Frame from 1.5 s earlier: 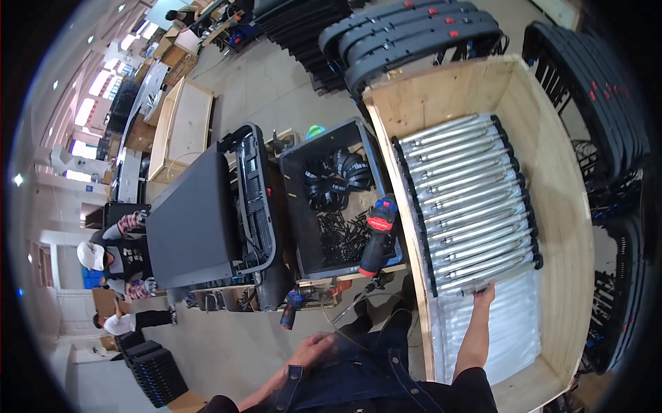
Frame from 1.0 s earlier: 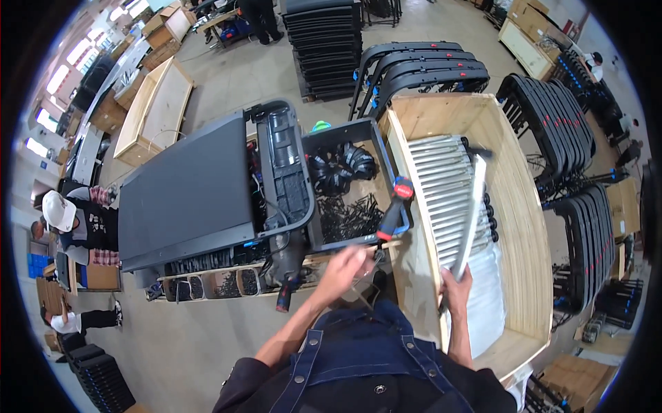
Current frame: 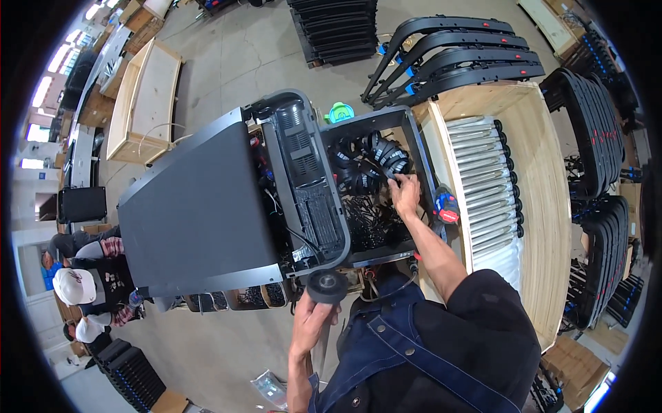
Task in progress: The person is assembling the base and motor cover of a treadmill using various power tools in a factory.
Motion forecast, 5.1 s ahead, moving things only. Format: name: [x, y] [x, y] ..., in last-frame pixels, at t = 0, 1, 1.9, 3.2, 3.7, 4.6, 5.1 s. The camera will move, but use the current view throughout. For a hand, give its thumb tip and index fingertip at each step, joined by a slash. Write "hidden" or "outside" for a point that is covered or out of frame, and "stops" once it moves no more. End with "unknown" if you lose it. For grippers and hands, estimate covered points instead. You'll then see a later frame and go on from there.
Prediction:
silver roller with black pulley: [322, 330] [340, 328] [226, 109] hidden hidden hidden hidden
black rubber drive belt: [380, 171] [360, 299] [292, 68] hidden hidden hidden hidden
left hand: [330, 300]/[334, 288] [350, 310]/[347, 281] [230, 132]/[225, 130] [281, 284]/[277, 285] [307, 274]/[304, 275] [298, 265]/[290, 268] [297, 270]/[293, 271]
right hand: [393, 181]/[398, 176] [364, 307]/[374, 302] [274, 65]/[295, 73] [213, 122]/[234, 119] [261, 98]/[276, 99] [312, 116]/[317, 122] [383, 229]/[382, 228]

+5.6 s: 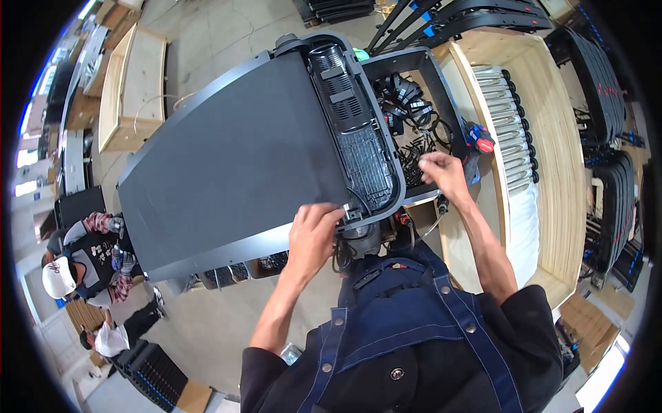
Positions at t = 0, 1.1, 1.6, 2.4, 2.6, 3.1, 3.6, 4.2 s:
blue and red cordless drill with long bit: [477, 145] [477, 145] [479, 152] [453, 229] [457, 221] [458, 211] [453, 203] [446, 194]
long black bolt: [422, 159] [361, 210] [358, 214] [352, 220] stops
left hand: [331, 227]/[340, 211] [345, 221]/[346, 212] [349, 220]/[348, 213] [342, 226]/[342, 220] [339, 227]/[340, 221] [341, 225]/[343, 218] [359, 206]/[359, 187] unknown
right hand: [418, 166]/[417, 165] [376, 222]/[374, 218] [465, 157]/[475, 154] [442, 248]/[440, 227] [447, 241]/[446, 224] [450, 232]/[448, 222] [449, 226]/[445, 218] [442, 218]/[435, 204]

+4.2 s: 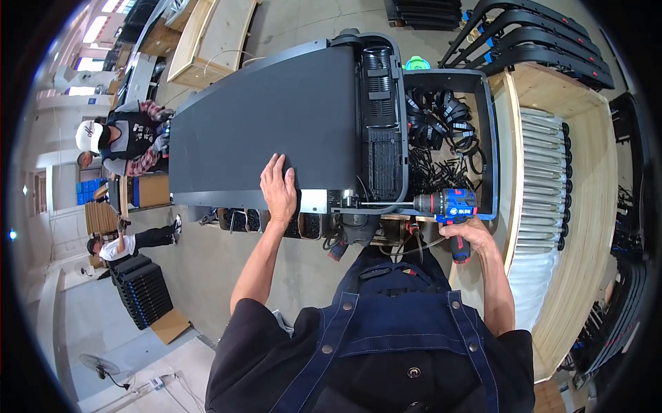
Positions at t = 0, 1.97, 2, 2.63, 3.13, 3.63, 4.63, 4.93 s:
black treadmill base: [290, 129] [290, 129] [290, 129] [223, 122] [301, 98] [327, 133] [260, 151] [260, 151]
blue and red cordless drill with long bit: [453, 211] [500, 189] stops
right hand: [442, 233]/[442, 218] [282, 197]/[283, 193] [281, 197]/[282, 194] [212, 214]/[219, 208] [305, 134]/[298, 129] [339, 203]/[332, 190] [325, 186]/[321, 181] [325, 209]/[325, 203]

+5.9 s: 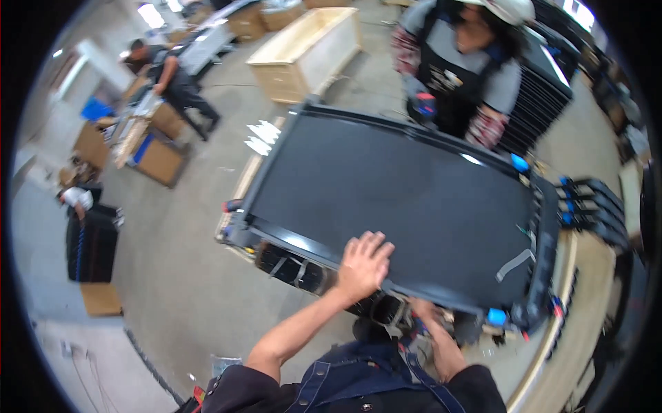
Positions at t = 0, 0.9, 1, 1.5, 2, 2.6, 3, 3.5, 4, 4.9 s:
blue and red cordless drill with short bit: [420, 325] [421, 320] [415, 320] [444, 353] [442, 347] [462, 343] [466, 341] [474, 329] [480, 331] [508, 339]
black L-shaped plastic piece: hidden [451, 231] [451, 231] [451, 231] [451, 231] [451, 231] [451, 231] [451, 231] [448, 228] [470, 294]
small black screw: hidden hidden hidden hidden [375, 309] [419, 327] [422, 322] [439, 300] [457, 287] [492, 298]
left hand: [385, 263]/[390, 245] [379, 273]/[380, 263] [380, 306]/[380, 300] [379, 315]/[380, 311] [378, 311]/[376, 310] [409, 324]/[417, 321] [414, 316]/[422, 318] [434, 293]/[441, 290] [433, 236]/[441, 229] [454, 293]/[446, 292]
right hand: [407, 294]/[409, 288] [409, 330]/[429, 330] [403, 321]/[425, 323] [451, 378]/[437, 356] [438, 362]/[439, 347] [452, 360]/[453, 342] [457, 359]/[458, 339] [460, 344]/[463, 325] [465, 342]/[472, 325] [495, 348]/[500, 331]

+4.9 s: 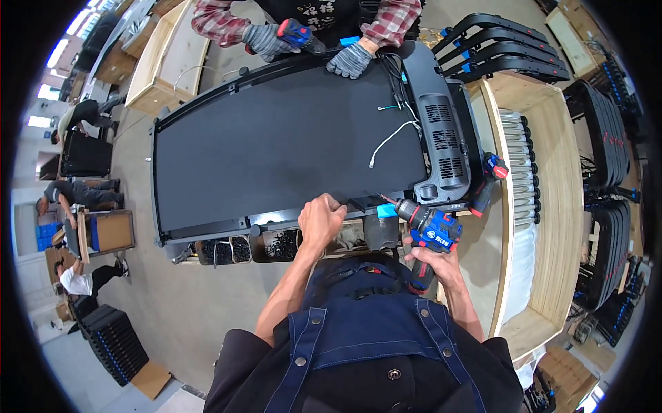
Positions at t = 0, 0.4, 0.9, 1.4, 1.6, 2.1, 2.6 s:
blue and red cordless drill with short bit: [431, 233] [437, 229] [430, 212] [408, 204] [406, 204] [394, 201] [395, 195]
black L-shaped plastic piece: [353, 203] [360, 201] [366, 199] [369, 197] [368, 197] [358, 199] [347, 201]
small black screw: [382, 196] [383, 196] [367, 192] hidden hidden hidden hidden
left hand: [342, 208]/[335, 210] [350, 201]/[343, 202] [361, 195]/[363, 186] [362, 191]/[360, 189] [362, 191]/[361, 189] [367, 192]/[365, 190] [336, 247]/[334, 244]
right hand: [414, 250]/[416, 228] [423, 248]/[425, 224] [425, 232]/[427, 216] [419, 224]/[422, 214] [416, 223]/[420, 212] [410, 212]/[405, 199] [415, 206]/[414, 196]

